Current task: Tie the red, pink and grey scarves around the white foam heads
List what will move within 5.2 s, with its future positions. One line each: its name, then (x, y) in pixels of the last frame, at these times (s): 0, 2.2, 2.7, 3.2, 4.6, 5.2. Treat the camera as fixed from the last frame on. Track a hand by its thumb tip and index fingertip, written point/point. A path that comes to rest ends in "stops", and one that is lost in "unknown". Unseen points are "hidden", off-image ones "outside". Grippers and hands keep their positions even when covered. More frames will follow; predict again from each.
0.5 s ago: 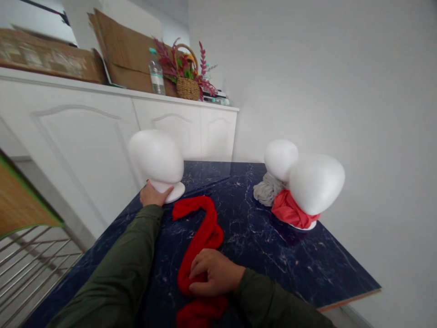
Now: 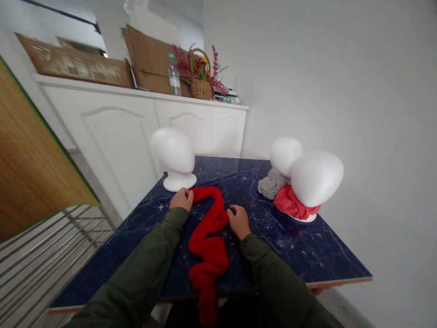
white foam head: (315, 184) (315, 184) (306, 184) (293, 185) (199, 187) (151, 180)
red scarf: (207, 241) (204, 263) stops
pink scarf: (293, 204) (293, 204) (291, 207) (259, 204) (230, 227) (229, 225)
left hand: (192, 192)/(187, 194) (217, 205)/(220, 201) (218, 206)/(221, 202) (231, 228)/(231, 205) (196, 214)/(195, 198) (168, 201)/(152, 194)
right hand: (228, 210)/(227, 208) (320, 212)/(325, 215) (315, 213)/(310, 215) (280, 215)/(277, 217) (216, 216)/(218, 199) (237, 223)/(235, 219)

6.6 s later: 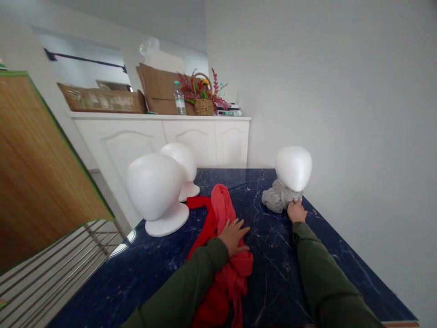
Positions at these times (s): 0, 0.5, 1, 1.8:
white foam head: (294, 173) (278, 167) (273, 168) (253, 186)
grey scarf: (279, 198) (274, 192) (263, 199) (231, 234)
left hand: (250, 245)/(251, 227) (246, 252)/(247, 234) (246, 234)/(244, 219) (201, 199)/(197, 193)
right hand: (292, 202)/(298, 199) (299, 194)/(294, 193) (278, 202)/(276, 201) (265, 222)/(260, 224)

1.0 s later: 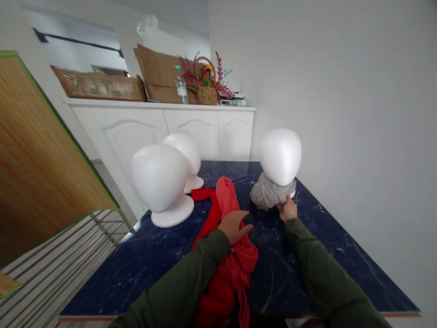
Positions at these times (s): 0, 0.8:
white foam head: (281, 162) (263, 180)
grey scarf: (270, 193) (240, 226)
left hand: (252, 228)/(249, 213) (206, 193)/(202, 186)
right hand: (283, 196)/(281, 195) (271, 216)/(265, 217)

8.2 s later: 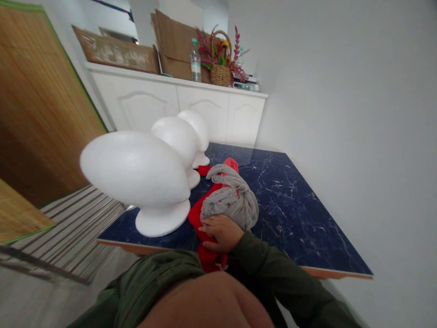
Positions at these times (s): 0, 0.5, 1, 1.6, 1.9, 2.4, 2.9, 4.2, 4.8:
white foam head: (143, 179) (143, 179) (143, 179) (143, 179) (146, 181) (128, 167) (291, 189) (297, 189) (297, 189)
grey scarf: (231, 200) (231, 200) (231, 200) (231, 200) (231, 200) (231, 200) (231, 200) (229, 215) (240, 228)
right hand: (203, 249)/(198, 231) (204, 247)/(200, 231) (217, 233)/(214, 216) (231, 218)/(229, 207) (246, 206)/(238, 204) (254, 210)/(254, 198) (269, 216)/(277, 201) (240, 181)/(238, 183) (271, 194)/(250, 212)

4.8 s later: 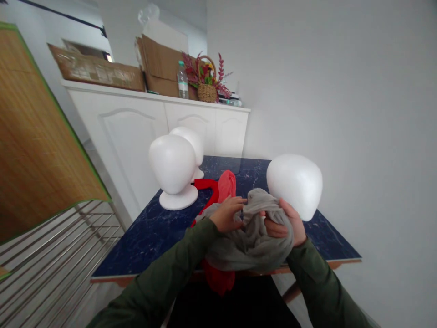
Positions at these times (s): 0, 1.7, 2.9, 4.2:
grey scarf: (253, 234) hidden (384, 309) (303, 237)
left hand: (244, 224)/(248, 207) (246, 223)/(246, 222) (300, 283)/(298, 243) (187, 163)/(205, 153)

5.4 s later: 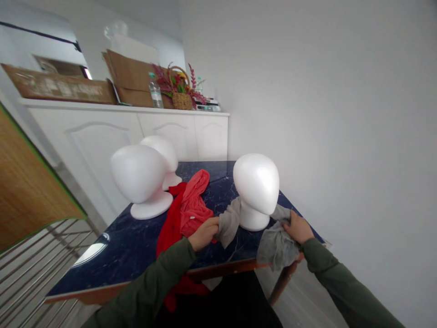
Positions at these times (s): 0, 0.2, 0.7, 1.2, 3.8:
white foam head: (256, 189) (256, 189) (256, 189) (256, 189) (260, 165)
grey scarf: (263, 230) (263, 236) (246, 235) (242, 239) (245, 185)
right hand: (283, 223)/(289, 212) (277, 233)/(276, 235) (244, 226)/(236, 228) (240, 237)/(238, 237) (251, 190)/(262, 187)

